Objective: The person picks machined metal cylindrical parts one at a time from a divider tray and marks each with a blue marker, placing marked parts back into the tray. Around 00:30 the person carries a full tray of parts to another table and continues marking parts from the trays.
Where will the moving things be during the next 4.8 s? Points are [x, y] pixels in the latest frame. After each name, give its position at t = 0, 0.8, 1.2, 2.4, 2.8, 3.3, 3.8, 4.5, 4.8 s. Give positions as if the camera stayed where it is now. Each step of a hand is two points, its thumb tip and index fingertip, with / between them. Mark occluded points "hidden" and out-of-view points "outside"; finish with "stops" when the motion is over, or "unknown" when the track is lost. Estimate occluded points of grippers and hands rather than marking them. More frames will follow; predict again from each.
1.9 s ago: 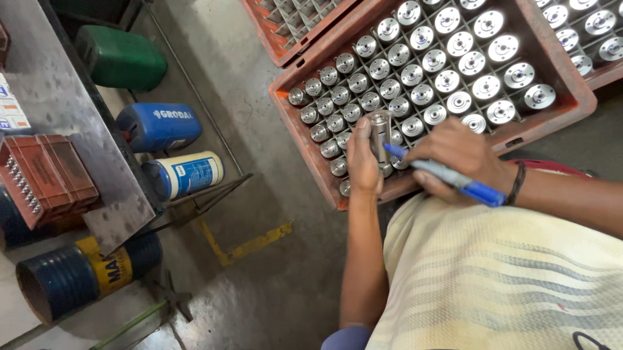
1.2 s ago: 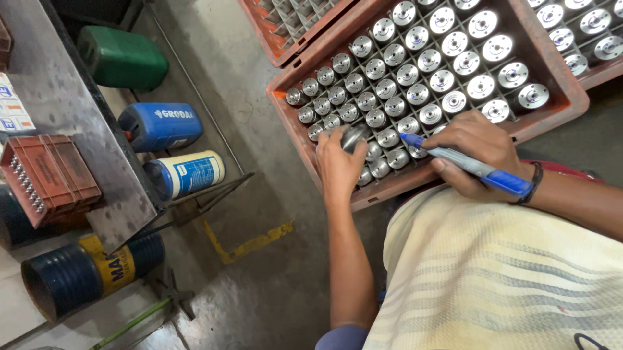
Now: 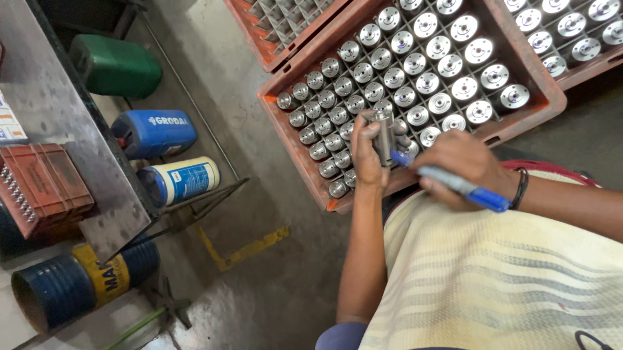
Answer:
blue marker: [451, 181] hidden hidden [472, 182] [498, 140] [483, 157] [483, 172] [518, 136] [522, 132]
metal cylinder: hidden [355, 138] [363, 133] [395, 131] hidden hidden hidden hidden hidden
left hand: [379, 123]/[379, 117] [363, 139]/[356, 133] [378, 129]/[365, 122] [391, 113]/[391, 109] [408, 109]/[383, 100] [386, 103]/[406, 96] [400, 105]/[402, 99] [374, 78]/[371, 85] [424, 97]/[396, 92]
right hand: [428, 177]/[422, 167] outside outside [444, 177]/[434, 164] [469, 137]/[469, 111] [453, 152]/[446, 141] [454, 163]/[445, 151] [487, 127]/[482, 113] [491, 121]/[486, 109]

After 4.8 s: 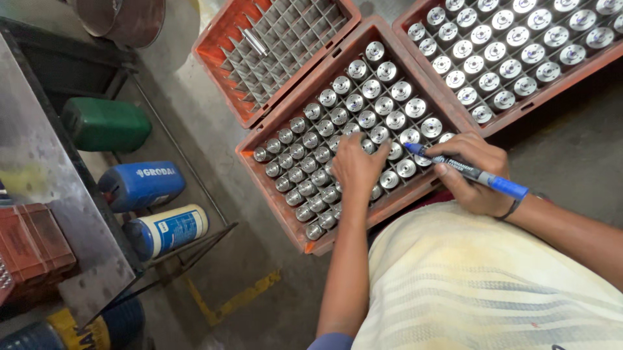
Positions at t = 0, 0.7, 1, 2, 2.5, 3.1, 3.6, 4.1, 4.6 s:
blue marker: [466, 170] [473, 163] [440, 185] [468, 167] [441, 171] [460, 157] [460, 145] [441, 155] [445, 155]
metal cylinder: hidden hidden hidden [364, 125] [373, 143] [363, 133] hidden hidden hidden
metal cylinder: [354, 103] [354, 103] [354, 103] [354, 103] [354, 103] [354, 103] [339, 112] [370, 134] [350, 113]
left hand: [387, 141]/[363, 137] [377, 139]/[359, 136] [366, 139]/[375, 128] [377, 129]/[352, 124] [357, 127]/[375, 124] [372, 130]/[358, 127] [351, 113]/[332, 101] [352, 124]/[364, 119] [360, 118]/[343, 108]
right hand: [440, 162]/[434, 152] [445, 157]/[440, 145] [414, 185]/[409, 174] [438, 165]/[433, 153] [417, 169]/[408, 157] [430, 155]/[424, 144] [429, 142]/[424, 130] [414, 158]/[406, 146] [418, 154]/[411, 141]

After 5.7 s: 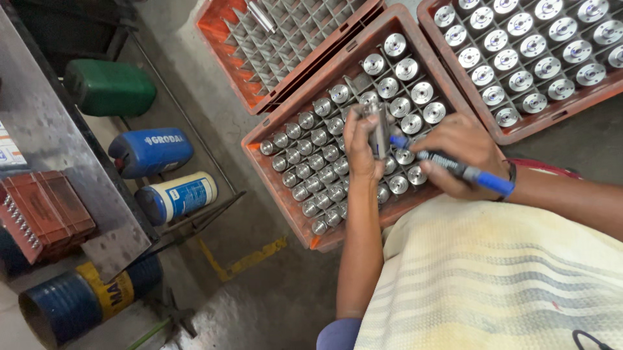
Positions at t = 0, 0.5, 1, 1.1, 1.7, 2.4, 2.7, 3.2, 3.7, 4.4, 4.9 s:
blue marker: [452, 165] [450, 162] [431, 164] [429, 188] [440, 163] [425, 173] [434, 173] [443, 162] [442, 163] [429, 180] [438, 166]
metal cylinder: [378, 131] [356, 80] stops
metal cylinder: [340, 94] [337, 97] [367, 135] [371, 136] [336, 109] [341, 92] stops
metal cylinder: [322, 107] [322, 107] [322, 107] [322, 107] [340, 124] [359, 142] [366, 147] [324, 121] [324, 105] stops
metal cylinder: hidden hidden hidden hidden hidden hidden [353, 112] [353, 112] [324, 133] [367, 149] [339, 123]
left hand: [374, 117]/[373, 109] [355, 102]/[324, 95] [346, 117]/[366, 110] [351, 121]/[370, 117] [350, 112]/[325, 99] [333, 123]/[361, 112] [361, 130]/[362, 120] [334, 120]/[328, 114] [336, 128]/[317, 121] [362, 134]/[359, 124] [357, 122]/[336, 112]
right hand: [422, 165]/[415, 152] [422, 161]/[414, 147] [404, 165]/[399, 154] [404, 185]/[396, 174] [412, 164]/[406, 150] [399, 174]/[390, 164] [407, 173]/[399, 164] [413, 163]/[407, 149] [412, 164]/[404, 150] [404, 182]/[394, 173] [411, 166]/[402, 152]

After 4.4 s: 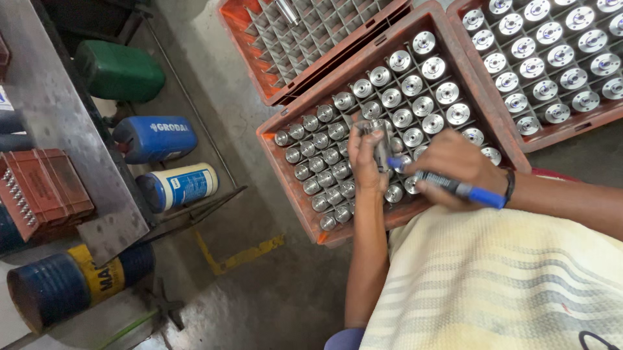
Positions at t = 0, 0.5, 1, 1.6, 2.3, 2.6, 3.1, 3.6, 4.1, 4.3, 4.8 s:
blue marker: [446, 183] [456, 169] [454, 168] [443, 176] [457, 171] [462, 165] [451, 173] [452, 199] [461, 178] [450, 196] [442, 206]
metal cylinder: [381, 149] [354, 121] hidden hidden hidden hidden hidden hidden hidden hidden hidden
metal cylinder: hidden hidden hidden hidden hidden hidden [382, 143] [384, 150] [383, 128] stops
metal cylinder: hidden hidden hidden hidden hidden hidden hidden hidden [356, 141] [341, 151] [378, 160]
left hand: [377, 133]/[374, 123] [372, 121]/[351, 110] [368, 112]/[347, 108] [360, 116]/[375, 106] [376, 118]/[371, 115] [386, 134]/[366, 126] [362, 128]/[379, 121] [375, 133]/[382, 126] [370, 143]/[348, 136] [324, 148]/[335, 132] [372, 141]/[371, 133]
right hand: [419, 183]/[410, 173] [428, 167]/[420, 153] [428, 168]/[421, 154] [417, 175]/[410, 163] [428, 168]/[421, 155] [432, 163]/[426, 147] [422, 174]/[415, 160] [425, 196]/[417, 185] [432, 175]/[425, 162] [421, 190]/[413, 179] [418, 203]/[408, 194]

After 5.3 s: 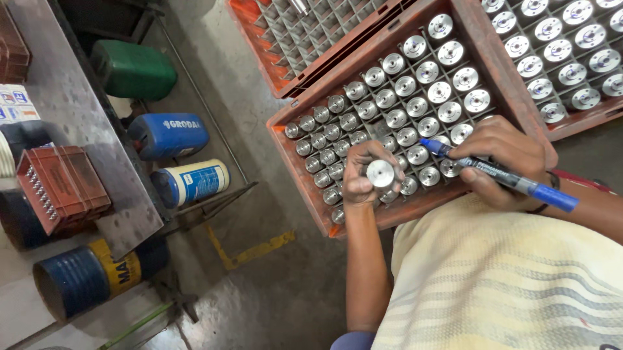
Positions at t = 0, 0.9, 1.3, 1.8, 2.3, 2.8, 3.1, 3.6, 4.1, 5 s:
blue marker: [498, 174] [490, 161] [452, 195] [445, 198] [450, 177] [447, 179] [438, 195] [442, 184] [450, 169] [439, 186]
metal cylinder: [381, 174] [379, 128] [379, 128] [379, 128] [379, 128] hidden hidden hidden hidden hidden
metal cylinder: hidden [359, 140] [345, 148] [384, 154] [355, 142] hidden hidden hidden hidden hidden
metal cylinder: [348, 122] [348, 122] [348, 122] [348, 122] [348, 122] [339, 130] [382, 147] [366, 140] hidden hidden
metal cylinder: [337, 104] [337, 104] [337, 104] [337, 104] [337, 104] [337, 104] [337, 104] [337, 104] [337, 103] [373, 145]
left hand: [366, 180]/[389, 162] [375, 144]/[352, 137] [321, 148]/[340, 128] [375, 138]/[377, 130] [361, 138]/[349, 129] [325, 134]/[327, 121] [357, 127]/[383, 119] [353, 129]/[359, 122] [349, 106]/[330, 98] [362, 132]/[367, 121]
right hand: [466, 168]/[459, 151] [456, 157]/[451, 143] [423, 190]/[415, 182] [420, 196]/[410, 189] [423, 175]/[413, 163] [420, 175]/[409, 164] [414, 191]/[404, 183] [416, 183]/[406, 172] [424, 170]/[416, 157] [415, 186]/[405, 176]

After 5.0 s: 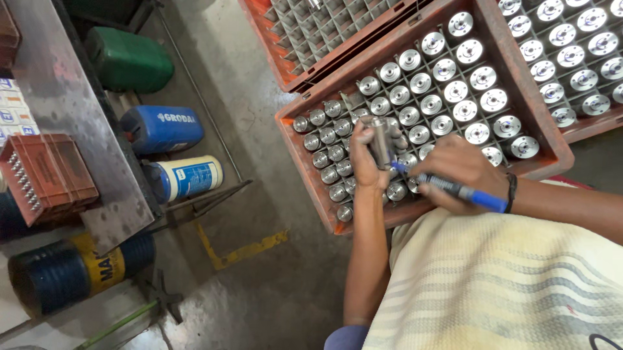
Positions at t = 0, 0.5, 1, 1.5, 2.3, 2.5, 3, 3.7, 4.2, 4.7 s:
blue marker: [449, 186] [452, 170] [436, 170] [438, 188] [436, 191] [435, 177] [436, 193] [448, 170] [441, 179] [446, 175]
metal cylinder: [382, 143] [350, 97] stops
metal cylinder: [333, 108] [332, 108] [375, 141] [374, 151] [333, 107] stops
metal cylinder: [343, 126] [343, 126] [343, 126] [343, 126] [331, 141] [375, 147] [371, 152] [344, 124] stops
metal cylinder: hidden hidden hidden hidden hidden hidden hidden [332, 148] [376, 154] [346, 151]
left hand: [370, 130]/[375, 119] [346, 115]/[323, 107] [354, 124]/[376, 120] [360, 138]/[370, 126] [311, 135]/[322, 120] [356, 134]/[377, 126] [360, 142]/[365, 129] [331, 145]/[320, 130] [357, 141]/[367, 131] [360, 155]/[339, 140]
right hand: [424, 185]/[415, 174] [427, 170]/[418, 158] [409, 173]/[403, 162] [416, 188]/[407, 177] [413, 189]/[405, 178] [409, 177]/[402, 165] [414, 192]/[404, 182] [419, 172]/[412, 159] [414, 180]/[407, 169] [418, 176]/[410, 165]

